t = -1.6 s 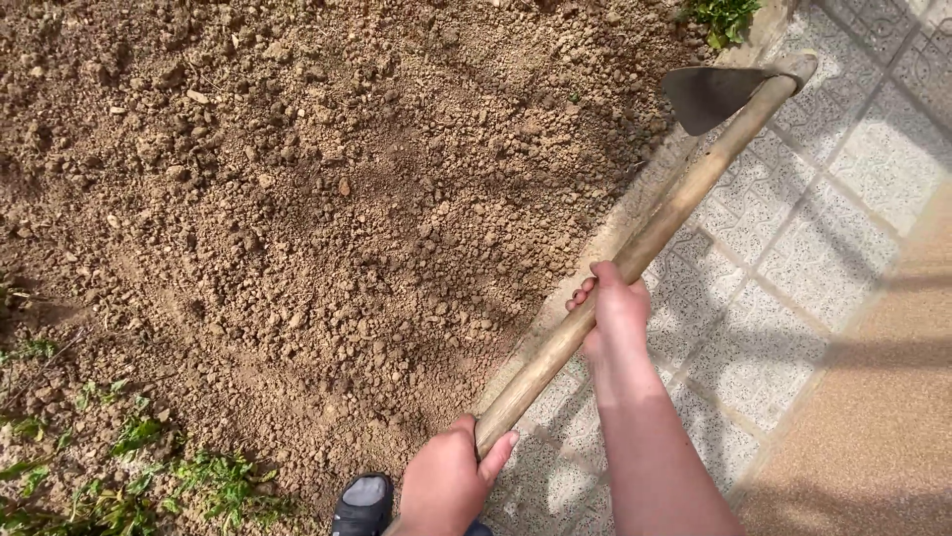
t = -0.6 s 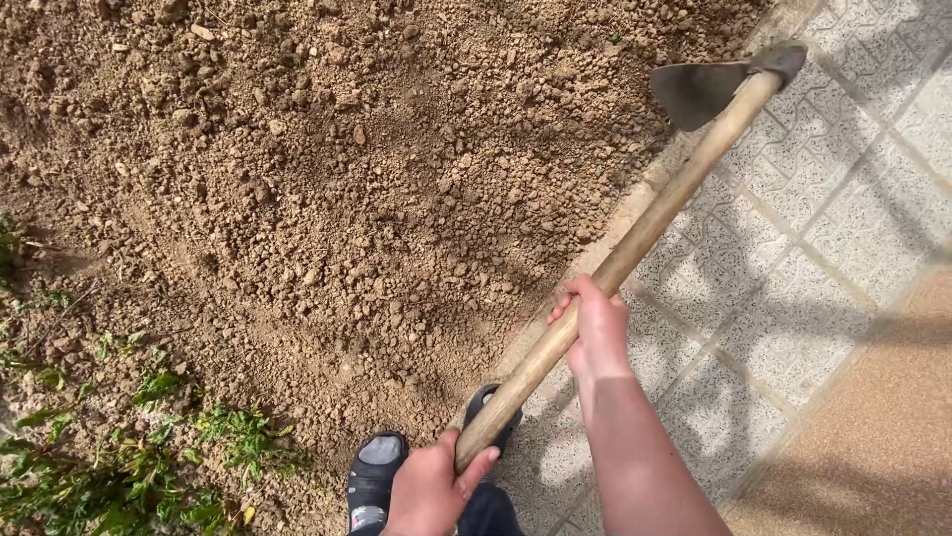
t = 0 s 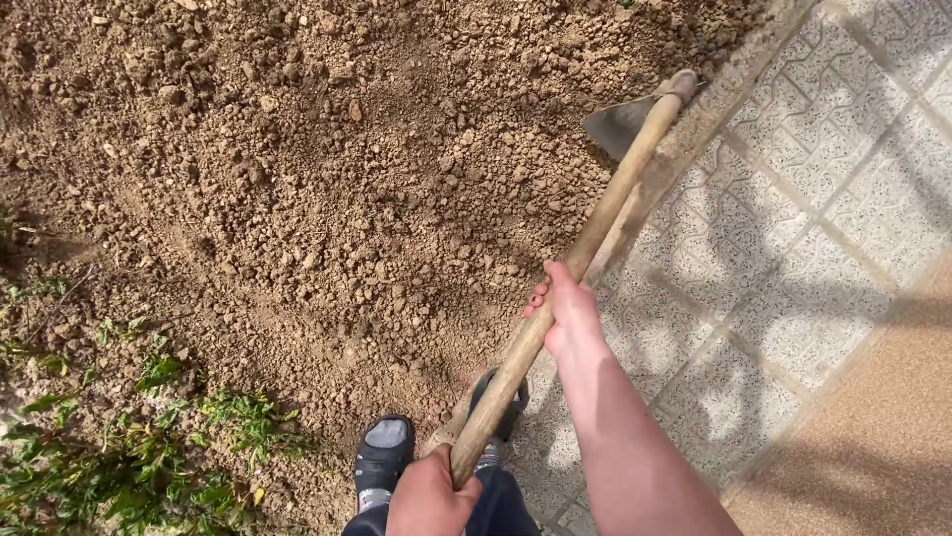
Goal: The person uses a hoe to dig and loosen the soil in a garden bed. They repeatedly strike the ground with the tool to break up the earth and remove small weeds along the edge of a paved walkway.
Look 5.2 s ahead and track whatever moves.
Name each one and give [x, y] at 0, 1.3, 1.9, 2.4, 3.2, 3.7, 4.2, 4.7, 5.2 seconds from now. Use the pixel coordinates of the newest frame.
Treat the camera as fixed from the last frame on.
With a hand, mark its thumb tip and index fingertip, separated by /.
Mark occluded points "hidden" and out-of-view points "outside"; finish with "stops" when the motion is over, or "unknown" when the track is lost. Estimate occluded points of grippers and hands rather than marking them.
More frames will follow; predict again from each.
wooden-handled hoe: [589, 243] [559, 263] [657, 224] [552, 274] [566, 265] [581, 266] [559, 284] [579, 281] [554, 282]
left hand: [470, 480]/[458, 473] [481, 459]/[447, 478] [516, 440]/[477, 444] [466, 471]/[430, 481] [479, 479]/[442, 498] [485, 496]/[449, 497] [467, 492]/[440, 511] [471, 496]/[436, 512] [457, 475]/[425, 476]
right hand: [544, 264]/[552, 273] [561, 268]/[529, 292] [659, 235]/[607, 261] [547, 287]/[523, 308] [559, 284]/[533, 303] [572, 297]/[541, 313] [544, 308]/[519, 328] [570, 303]/[539, 322] [551, 294]/[523, 315]

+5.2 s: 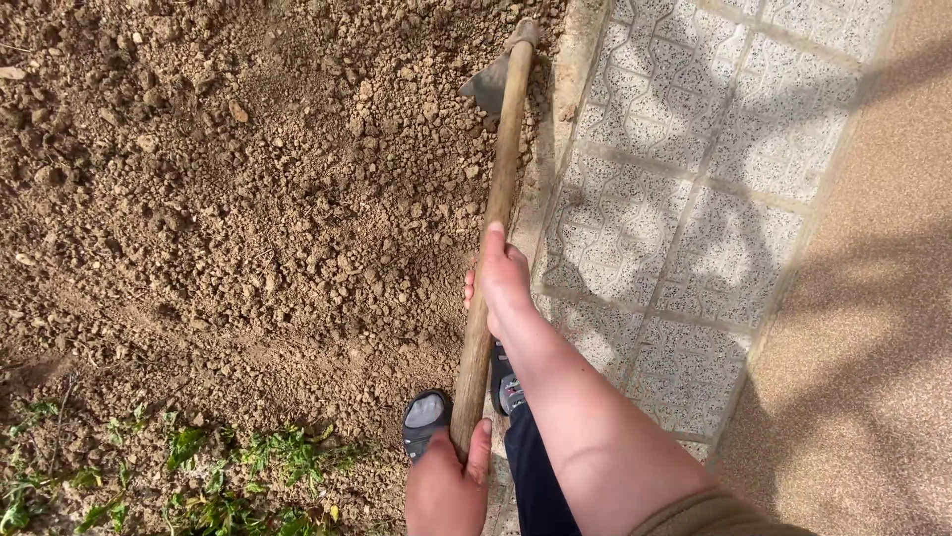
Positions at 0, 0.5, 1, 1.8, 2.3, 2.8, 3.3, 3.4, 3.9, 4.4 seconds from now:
wooden-handled hoe: [500, 201] [520, 180] [501, 197] [526, 174] [494, 225] [506, 231] [531, 206] [492, 247] [497, 264] [557, 190]
left hand: [484, 421]/[458, 435] [497, 414]/[465, 442] [478, 438]/[452, 444] [474, 428]/[442, 442] [470, 440]/[445, 458] [476, 443]/[450, 470] [481, 453]/[453, 464] [475, 461]/[451, 477] [487, 471]/[464, 495] [501, 445]/[473, 454]
right hand: [500, 214]/[483, 246] [517, 201]/[499, 236] [497, 229]/[477, 253] [518, 216]/[489, 247] [493, 251]/[473, 281] [504, 249]/[481, 277] [517, 255]/[490, 284] [493, 275]/[474, 301] [495, 292]/[473, 318] [542, 253]/[518, 283]

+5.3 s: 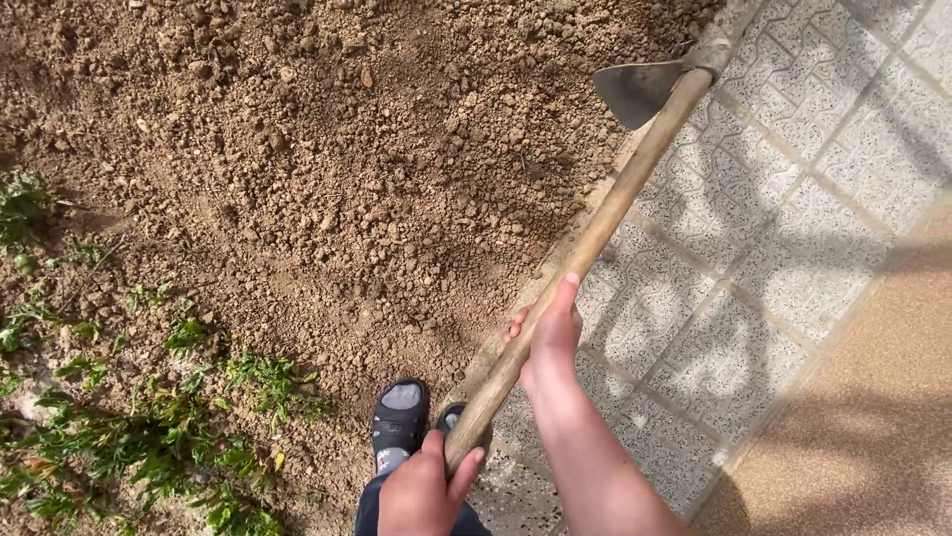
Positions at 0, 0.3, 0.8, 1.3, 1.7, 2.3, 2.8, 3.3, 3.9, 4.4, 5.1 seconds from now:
wooden-handled hoe: [598, 234] [560, 244] [529, 275] [625, 218] [526, 287] [548, 269] [556, 265] [509, 300] [580, 276] [492, 333] [537, 299]
left hand: [479, 454]/[442, 454] [461, 462]/[427, 465] [476, 466]/[442, 481] [498, 453]/[460, 446] [466, 479]/[435, 499] [475, 474]/[442, 494] [480, 483]/[453, 489] [439, 489]/[414, 511] [443, 480]/[414, 487] [421, 521]/outside [428, 500]/[403, 510]
right hand: [572, 276]/[537, 299] [532, 291]/[506, 309] [517, 298]/[494, 321] [597, 269]/[554, 293] [514, 299]/[494, 330] [537, 291]/[510, 317] [538, 304]/[512, 327] [496, 321]/[476, 342] [544, 321]/[518, 325] [474, 353]/[456, 375] [510, 335]/[485, 350]

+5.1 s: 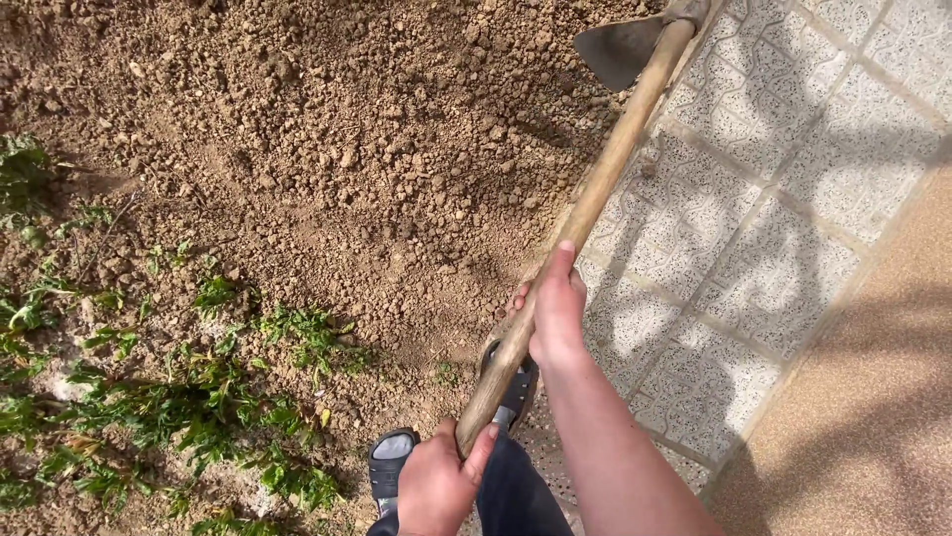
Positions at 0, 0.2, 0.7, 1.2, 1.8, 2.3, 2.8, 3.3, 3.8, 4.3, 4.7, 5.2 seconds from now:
wooden-handled hoe: [592, 204] [621, 184] [523, 258] [526, 241] [529, 222] [495, 263] [544, 251] [494, 265] [500, 260] [553, 216] [486, 264] [494, 269]
left hand: [494, 428]/[466, 443] [497, 416]/[466, 430] [472, 452]/[446, 479] [457, 446]/[436, 471] [436, 432]/[416, 451] [431, 444]/[406, 485] [426, 459]/[396, 480] [426, 446]/[405, 481] [433, 448]/[409, 477] [455, 450]/[428, 466] [440, 450]/[416, 487] [419, 466]/[396, 490]
right hand: [569, 242]/[541, 264] [592, 224]/[563, 247] [507, 275]/[492, 303] [509, 270]/[491, 296] [510, 254]/[484, 279] [487, 278]/[471, 300] [521, 287]/[498, 295] [473, 286]/[459, 308] [483, 286]/[469, 307] [523, 266]/[503, 277] [478, 285]/[463, 306] [473, 293]/[458, 315]

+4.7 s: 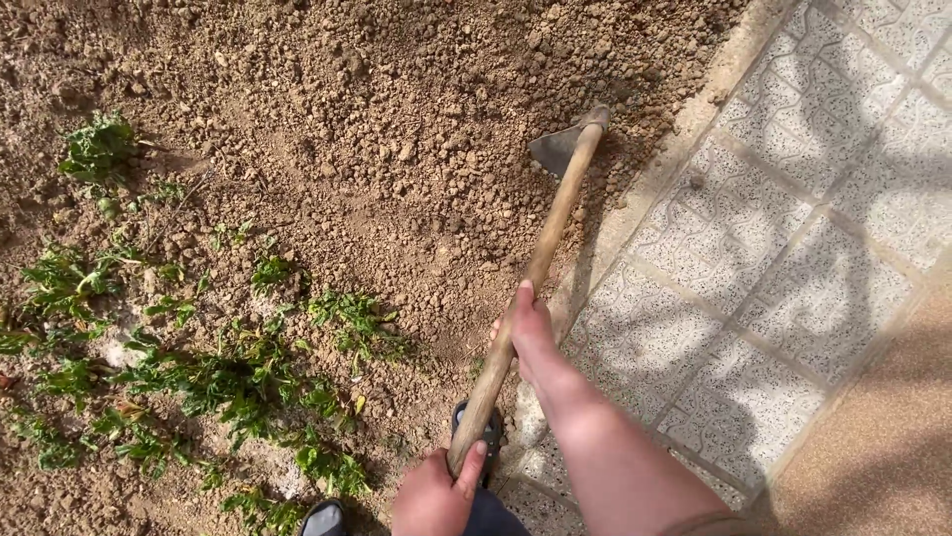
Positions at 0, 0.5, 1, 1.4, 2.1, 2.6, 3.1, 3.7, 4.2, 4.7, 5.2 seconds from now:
wooden-handled hoe: [538, 261] [546, 265] [575, 238] [507, 280] [580, 275] [517, 313] [555, 294] [501, 334] [544, 318] [505, 347] [501, 349]
left hand: [483, 441]/[455, 478] [461, 455]/[435, 479] [449, 438]/[425, 447] [422, 451]/[402, 475] [453, 463]/[430, 474] [435, 489]/[418, 518] [440, 487]/[420, 495] [420, 499]/[393, 524] [422, 492]/[398, 508] [424, 504]/[400, 532] [409, 502]/[389, 525]
right hand: [530, 280]/[512, 300] [525, 287]/[507, 309] [545, 271]/[520, 286] [490, 297]/[476, 319] [551, 305]/[532, 310] [497, 333]/[486, 353] [521, 333]/[503, 340] [487, 344]/[468, 362] [520, 345]/[502, 353] [491, 368]/[475, 377] [488, 363]/[468, 378]

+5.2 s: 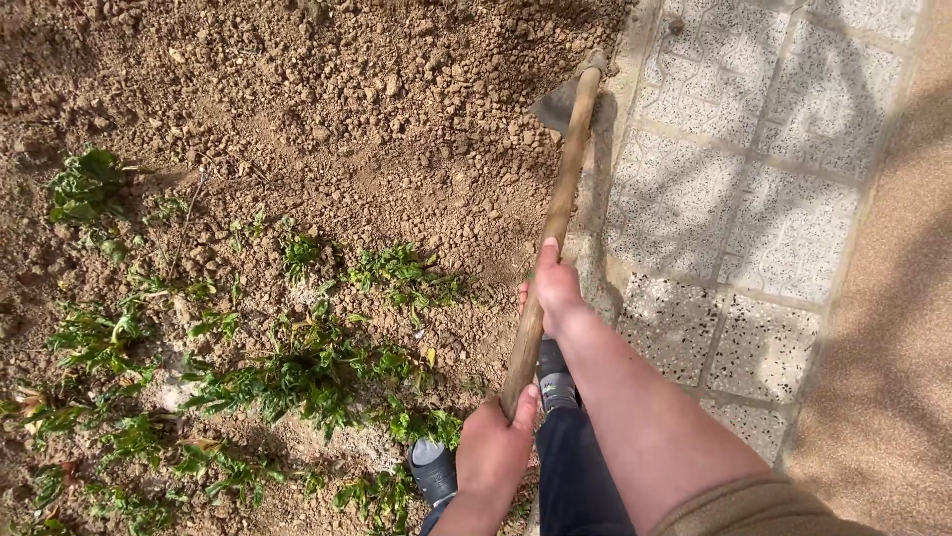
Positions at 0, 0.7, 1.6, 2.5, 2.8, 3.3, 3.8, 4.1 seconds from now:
wooden-handled hoe: [559, 213] [542, 240] [596, 193] [540, 255] [574, 222] [530, 266] [534, 274] [568, 230]
left hand: [529, 384]/[514, 420] [526, 405]/[516, 440] [534, 412]/[512, 430] [518, 442]/[508, 478] [520, 428]/[507, 443] [529, 455]/[531, 492] [519, 462]/[512, 495] [517, 440]/[494, 463]
right hand: [550, 235]/[534, 263] [532, 264]/[519, 285] [572, 240]/[551, 263] [510, 301]/[515, 302] [531, 275]/[543, 275] [506, 313]/[513, 313] [507, 316]/[513, 313] [527, 286]/[536, 286]

